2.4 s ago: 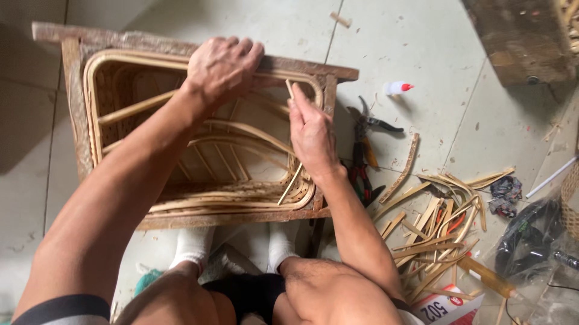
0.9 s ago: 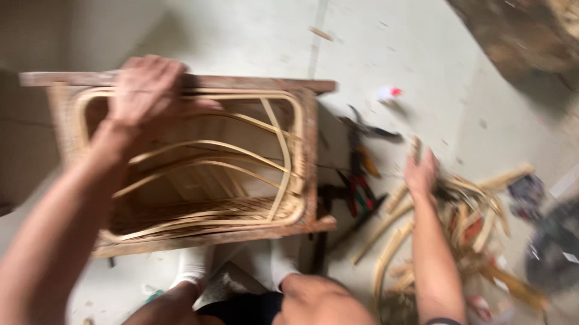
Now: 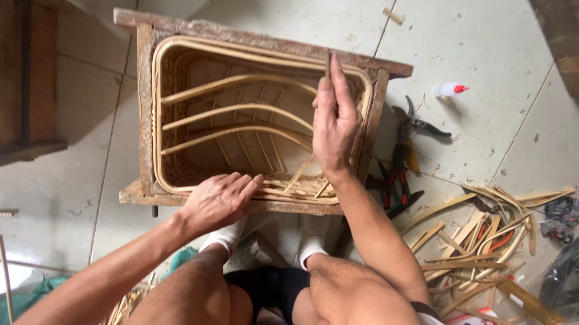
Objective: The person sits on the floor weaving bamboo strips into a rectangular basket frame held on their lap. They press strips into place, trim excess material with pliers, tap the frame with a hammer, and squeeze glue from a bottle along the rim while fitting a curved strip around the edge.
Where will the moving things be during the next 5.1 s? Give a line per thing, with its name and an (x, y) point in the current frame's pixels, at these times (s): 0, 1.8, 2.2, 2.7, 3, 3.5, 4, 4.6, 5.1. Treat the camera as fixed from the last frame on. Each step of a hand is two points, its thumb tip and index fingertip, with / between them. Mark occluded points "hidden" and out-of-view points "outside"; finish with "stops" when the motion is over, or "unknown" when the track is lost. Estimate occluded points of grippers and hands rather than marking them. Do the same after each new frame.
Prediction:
woven basket in wooden frame: (261, 122) (260, 123) (251, 127) (246, 132) (249, 128) (263, 121) (259, 120) stops
hammer: (376, 203) (376, 203) (376, 203) (376, 203) (376, 197) (427, 184) (337, 61) (361, 75) (391, 84)
brownish bamboo strip: (324, 126) (319, 138) (315, 143) (323, 130) stops
left hand: (257, 208)/(255, 176) (310, 52)/(296, 19) (311, 75)/(284, 31) (295, 74)/(264, 29) (270, 41)/(265, 30) (283, 34)/(275, 31) (287, 35)/(274, 32) (284, 35)/(275, 27) (281, 33)/(277, 24)
right hand: (326, 70)/(334, 41) (301, 74)/(307, 48) (292, 73)/(315, 30) (371, 211)/(372, 207) (360, 191)/(370, 186) (421, 195)/(417, 193) (345, 88)/(347, 57) (365, 95)/(375, 57) (387, 102)/(395, 71)

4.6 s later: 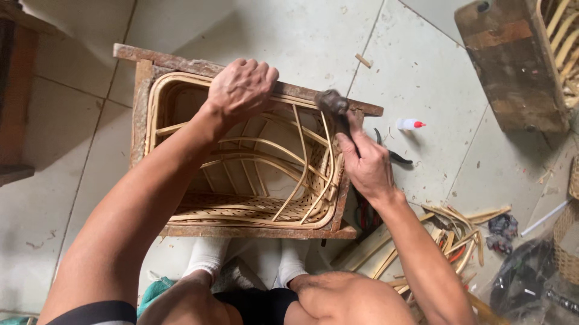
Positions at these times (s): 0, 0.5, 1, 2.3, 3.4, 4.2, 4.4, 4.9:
woven basket in wooden frame: (244, 152) (243, 153) (240, 161) (248, 160) (256, 142) (256, 141) (257, 143) (259, 151)
hammer: (340, 121) (366, 128) (396, 222) (327, 257) stops
pale bamboo strip: hidden hidden hidden hidden hidden (389, 196) (389, 196) (404, 186)
long crooked bamboo strip: (470, 219) (470, 219) (470, 219) (470, 219) (473, 226) (452, 221) stops
left hand: (272, 79)/(264, 71) (270, 78)/(266, 69) (271, 110)/(272, 61) (216, 241)/(225, 212) (221, 227)/(228, 201) (221, 226)/(226, 200) (226, 227)/(231, 200) (242, 230)/(247, 202)
right hand: (342, 135)/(351, 105) (361, 141)/(366, 115) (384, 227)/(386, 219) (385, 267)/(385, 263) (440, 225)/(452, 205) (443, 197)/(455, 178) (432, 206)/(427, 204) (396, 180)/(400, 175)

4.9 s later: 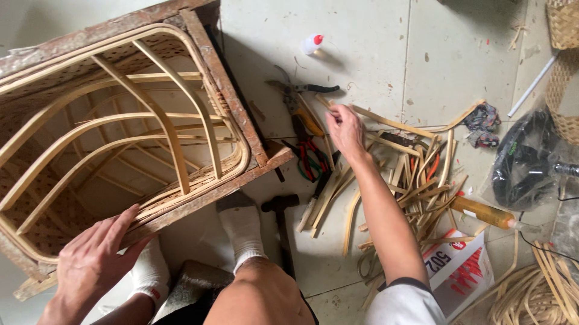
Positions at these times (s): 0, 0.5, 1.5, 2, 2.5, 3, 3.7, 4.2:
woven basket in wooden frame: (118, 144) (118, 131) (120, 134) (106, 146) (125, 130) (137, 129) (124, 134) (104, 133)
pale bamboo strip: (333, 113) (319, 102) (142, 122) (126, 152) (112, 130) stops
golden bamboo strip: (351, 212) (351, 212) (351, 212) (351, 212) (351, 212) (351, 212) (367, 196) (367, 158)
left hand: (149, 235)/(134, 205) (155, 229)/(143, 201) (116, 176)/(119, 164) (54, 94)/(64, 54) (105, 233)/(87, 188) (131, 238)/(119, 218) (133, 241)/(123, 216) (140, 236)/(130, 213)
right hand: (322, 109)/(326, 103) (316, 69)/(315, 41) (80, 78)/(68, 49) (33, 73)/(20, 42) (301, 157)/(302, 142) (371, 205)/(377, 209) (366, 174)/(367, 171) (377, 144)/(369, 133)

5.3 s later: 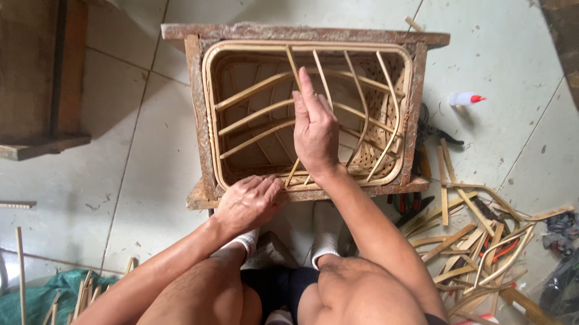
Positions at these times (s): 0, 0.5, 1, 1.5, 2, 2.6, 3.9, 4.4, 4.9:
woven basket in wooden frame: (306, 116) (309, 119) (353, 149) (327, 137) (324, 136) (318, 120) (319, 122) (320, 127) (322, 134)
golden bamboo strip: (303, 117) (297, 129) (310, 112) stops
wide yellow bamboo strip: hidden hidden hidden (439, 288) (507, 251) (301, 103) (281, 121) (285, 136) (286, 142)
left hand: (281, 205)/(278, 183) (281, 70)/(307, 39) (244, 192)/(253, 167) (231, 204)/(226, 181) (264, 211)/(264, 183) (260, 210)/(257, 188) (262, 214)/(261, 188) (251, 60)/(290, 33) (257, 67)/(287, 45)
right hand: (294, 92)/(301, 63) (280, 73)/(286, 36) (422, 209)/(435, 196) (444, 266)/(452, 269) (515, 252)/(521, 240) (302, 87)/(293, 65) (260, 62)/(255, 25) (245, 44)/(239, 10) (248, 82)/(262, 43)

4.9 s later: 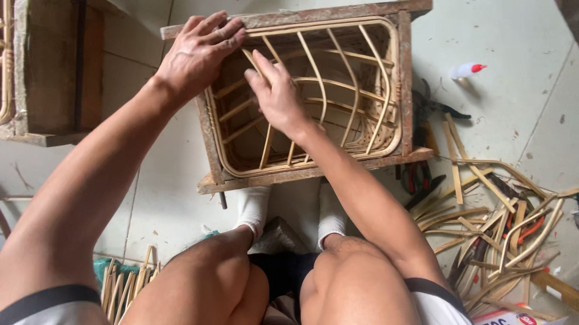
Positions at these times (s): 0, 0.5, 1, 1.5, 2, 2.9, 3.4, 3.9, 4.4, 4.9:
woven basket in wooden frame: (303, 97) (300, 99) (303, 90) (303, 80) (299, 74) (292, 69) (276, 59) (272, 61) (258, 68) (287, 78)
red-handled pliers: (416, 173) (416, 173) (416, 173) (425, 158) (446, 161) (332, 133) (270, 123) (238, 123) (265, 130) (400, 146)
wide yellow bamboo strip: (270, 108) (272, 94) (272, 94) (270, 77) (269, 69) (272, 66) (266, 67) stops
left hand: (239, 42)/(264, 17) (253, 189)/(265, 166) (226, 181)/(243, 159) (251, 160)/(247, 150) (279, 165)/(277, 159) (286, 159)/(281, 156) (219, 148)/(202, 128) (230, 147)/(209, 117) (222, 153)/(190, 121) (309, 166)/(311, 158)
right hand: (223, 45)/(235, 11) (398, 205)/(396, 196) (408, 198)/(429, 178) (413, 173)/(429, 147) (451, 180)/(444, 160) (377, 135)/(367, 129) (320, 126)/(300, 112) (275, 114)/(274, 111) (326, 134)/(300, 116) (450, 170)/(421, 140)

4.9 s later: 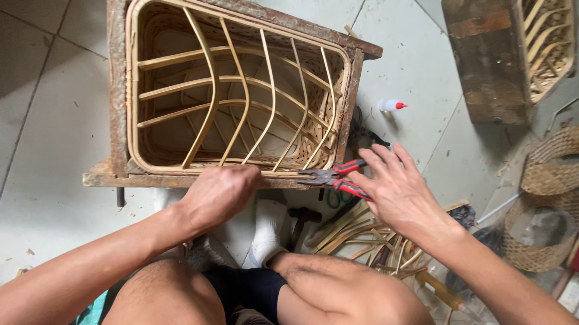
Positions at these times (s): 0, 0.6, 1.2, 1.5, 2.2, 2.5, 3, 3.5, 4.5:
woven basket in wooden frame: (235, 95) (237, 96) (239, 99) (241, 95) (240, 97) (244, 93) (243, 94) (243, 95) (221, 101)
red-handled pliers: (337, 178) (320, 163) (316, 164) (358, 173) (307, 200) (282, 199) (353, 211) (350, 215) (348, 210)
left hand: (249, 185)/(251, 175) (260, 175)/(265, 182) (267, 176)/(271, 178) (183, 197)/(199, 174) (172, 192)/(209, 170) (170, 181)/(186, 154) (131, 124)/(116, 96) (143, 137)/(109, 101) (176, 190)/(189, 170)
right hand: (372, 200)/(353, 172) (351, 163)/(340, 152) (347, 164)/(340, 154) (362, 199)/(368, 192) (307, 214)/(311, 211) (287, 218)/(291, 211) (334, 222)/(330, 217) (308, 235)/(298, 234) (284, 229)/(299, 224)

